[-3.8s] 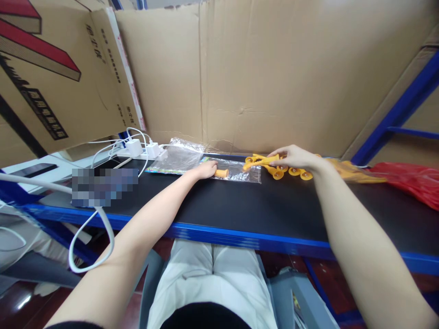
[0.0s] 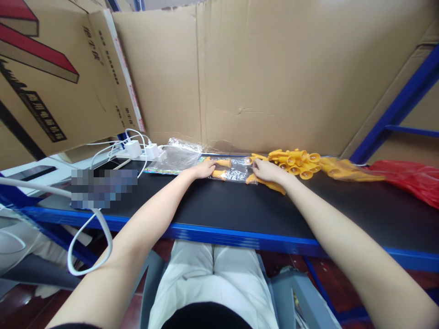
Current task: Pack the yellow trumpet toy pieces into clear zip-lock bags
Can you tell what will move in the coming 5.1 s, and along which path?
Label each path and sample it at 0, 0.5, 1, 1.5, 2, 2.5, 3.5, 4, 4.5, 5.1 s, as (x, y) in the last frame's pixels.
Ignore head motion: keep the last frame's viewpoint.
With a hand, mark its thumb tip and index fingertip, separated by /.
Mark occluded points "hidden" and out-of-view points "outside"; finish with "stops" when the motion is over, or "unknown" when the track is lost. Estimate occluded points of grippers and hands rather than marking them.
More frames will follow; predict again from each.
yellow toy trumpet piece: (268, 183) (268, 184) (269, 181) (268, 178) (265, 160) (263, 174) (262, 162) (266, 156) (257, 162) (241, 164)
left hand: (216, 166)/(217, 162) (216, 166)/(218, 162) (216, 165)/(218, 162) (216, 166)/(218, 162) (216, 166)/(218, 163) (216, 166)/(217, 163) (246, 164)/(248, 160) (254, 174)/(251, 166) unknown
right hand: (255, 169)/(253, 168) (260, 183)/(258, 177) (261, 176)/(262, 173) (270, 179)/(264, 176) (273, 165)/(275, 165) (270, 180)/(269, 180) (273, 162)/(269, 162) (275, 158)/(272, 157) (257, 169)/(250, 168) (255, 168)/(252, 168)

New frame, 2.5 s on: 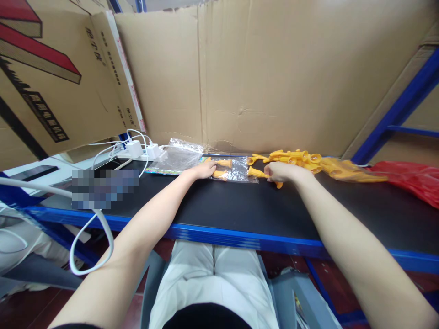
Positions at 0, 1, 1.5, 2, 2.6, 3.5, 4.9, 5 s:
yellow toy trumpet piece: (263, 175) (263, 162) (267, 157) (258, 162) (241, 164) (238, 168) (234, 165) (235, 166)
left hand: (216, 166)/(218, 163) (246, 164)/(248, 160) (255, 175)/(252, 166) unknown
right hand: (270, 180)/(269, 180) (274, 162)/(270, 162) (276, 158)/(273, 157) (258, 169)/(251, 169) (256, 168)/(253, 169) (247, 170)/(244, 169) (245, 166)/(248, 169) (245, 168)/(246, 169)

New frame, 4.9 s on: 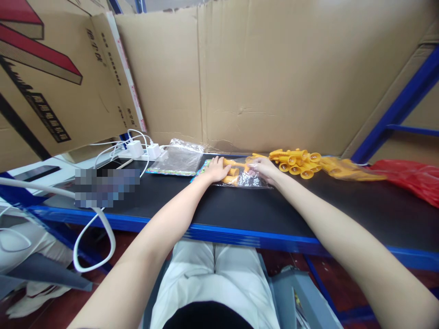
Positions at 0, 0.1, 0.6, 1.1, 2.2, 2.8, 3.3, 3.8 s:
yellow toy trumpet piece: hidden hidden hidden hidden (277, 165) (272, 150) (258, 164) (251, 171)
left hand: (230, 164)/(223, 158) (231, 165)/(223, 158) (224, 162)/(219, 157) stops
right hand: (245, 166)/(248, 168) (245, 167)/(246, 168) (251, 164)/(248, 160) (265, 169)/(268, 166) (274, 164)/(277, 157) (270, 148)/(272, 136) (260, 167)/(255, 164) (255, 175)/(256, 176)

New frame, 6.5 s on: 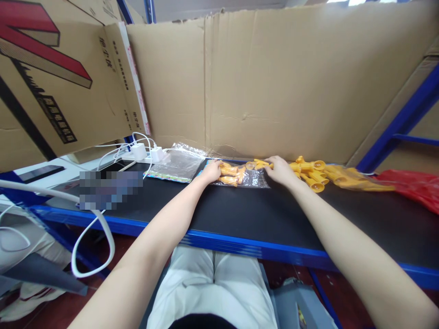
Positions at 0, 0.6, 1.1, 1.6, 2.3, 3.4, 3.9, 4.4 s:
yellow toy trumpet piece: hidden (269, 169) (276, 168) (272, 155) (288, 142) (256, 172) (243, 173) (245, 173)
left hand: (218, 168)/(224, 165) (219, 168)/(224, 166) (219, 168)/(225, 166) (219, 168)/(225, 166) (219, 168)/(224, 166) (218, 167)/(223, 164) (226, 159)/(229, 164) unknown
right hand: (266, 167)/(263, 161) (276, 174)/(271, 170) (278, 169)/(277, 168) (273, 158)/(274, 158) (290, 143)/(283, 137) (268, 175)/(263, 173) (248, 177)/(248, 174) (256, 171)/(256, 168)

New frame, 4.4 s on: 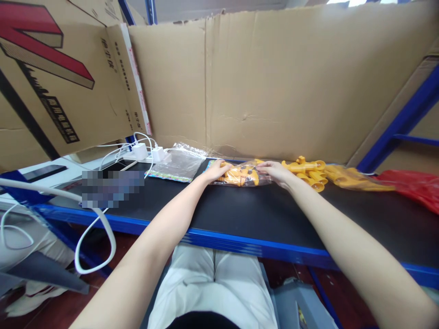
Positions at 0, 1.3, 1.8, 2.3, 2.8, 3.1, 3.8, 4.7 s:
clear zip-lock bag with colorful header: (236, 174) (236, 177) (236, 177) (236, 176) (235, 175) (236, 179) (233, 189) (241, 192)
right hand: (256, 170)/(256, 168) (247, 178)/(241, 175) (250, 178)/(243, 174) (250, 177)/(245, 173) (250, 168)/(251, 171) (258, 167)/(259, 170) (252, 171)/(254, 178) (252, 172)/(249, 170)

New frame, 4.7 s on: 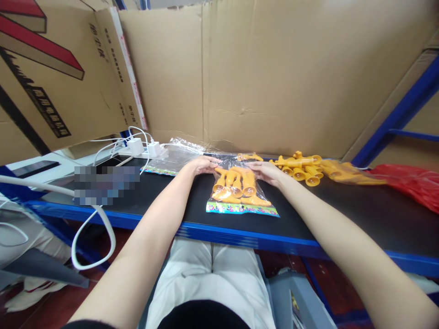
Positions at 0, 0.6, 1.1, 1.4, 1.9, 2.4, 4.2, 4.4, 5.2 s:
left hand: (217, 166)/(221, 163) (210, 166)/(217, 168) (212, 167)/(215, 170) (214, 167)/(214, 171) (218, 158)/(219, 164) (227, 156)/(230, 163) (215, 161)/(220, 159) stops
right hand: (249, 167)/(246, 165) (254, 170)/(251, 170) (255, 170)/(253, 173) (252, 168)/(253, 173) (243, 166)/(249, 163) (244, 172)/(236, 172) unknown

